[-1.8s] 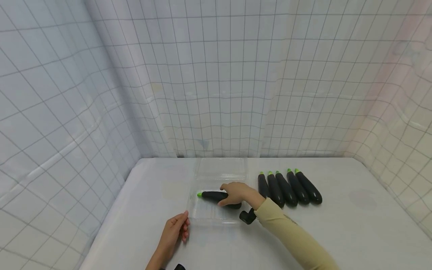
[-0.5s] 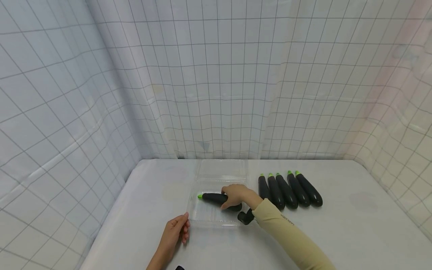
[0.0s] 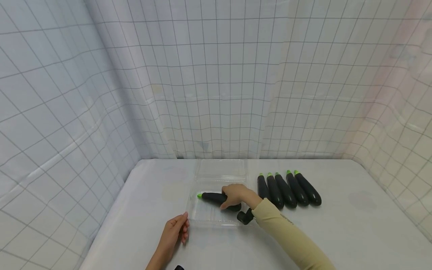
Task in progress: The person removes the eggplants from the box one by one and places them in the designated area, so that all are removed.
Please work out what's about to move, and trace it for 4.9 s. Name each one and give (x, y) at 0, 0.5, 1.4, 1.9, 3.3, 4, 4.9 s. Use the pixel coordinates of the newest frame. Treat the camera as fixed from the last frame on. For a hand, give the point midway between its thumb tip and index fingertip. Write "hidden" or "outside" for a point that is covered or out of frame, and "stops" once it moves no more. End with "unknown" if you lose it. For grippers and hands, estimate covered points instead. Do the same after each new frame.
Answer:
dark eggplant with green stem: (221, 200) (222, 199) (221, 197) (221, 195) (222, 190) (225, 184) (236, 177)
right hand: (216, 202) (216, 202) (214, 200) (214, 197) (215, 192) (219, 186) (232, 181)

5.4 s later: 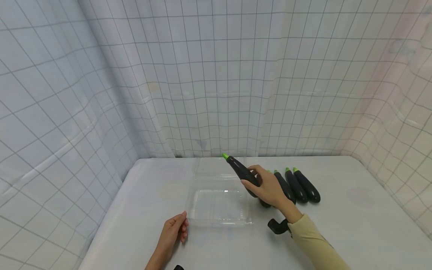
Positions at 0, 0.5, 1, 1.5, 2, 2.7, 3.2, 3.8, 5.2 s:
dark eggplant with green stem: (243, 173) (252, 168) (265, 163) (277, 159) (289, 157) (303, 159) (312, 162) (316, 170) (316, 179)
right hand: (238, 176) (247, 172) (259, 167) (271, 163) (283, 160) (297, 161) (306, 162) (310, 170) (311, 179)

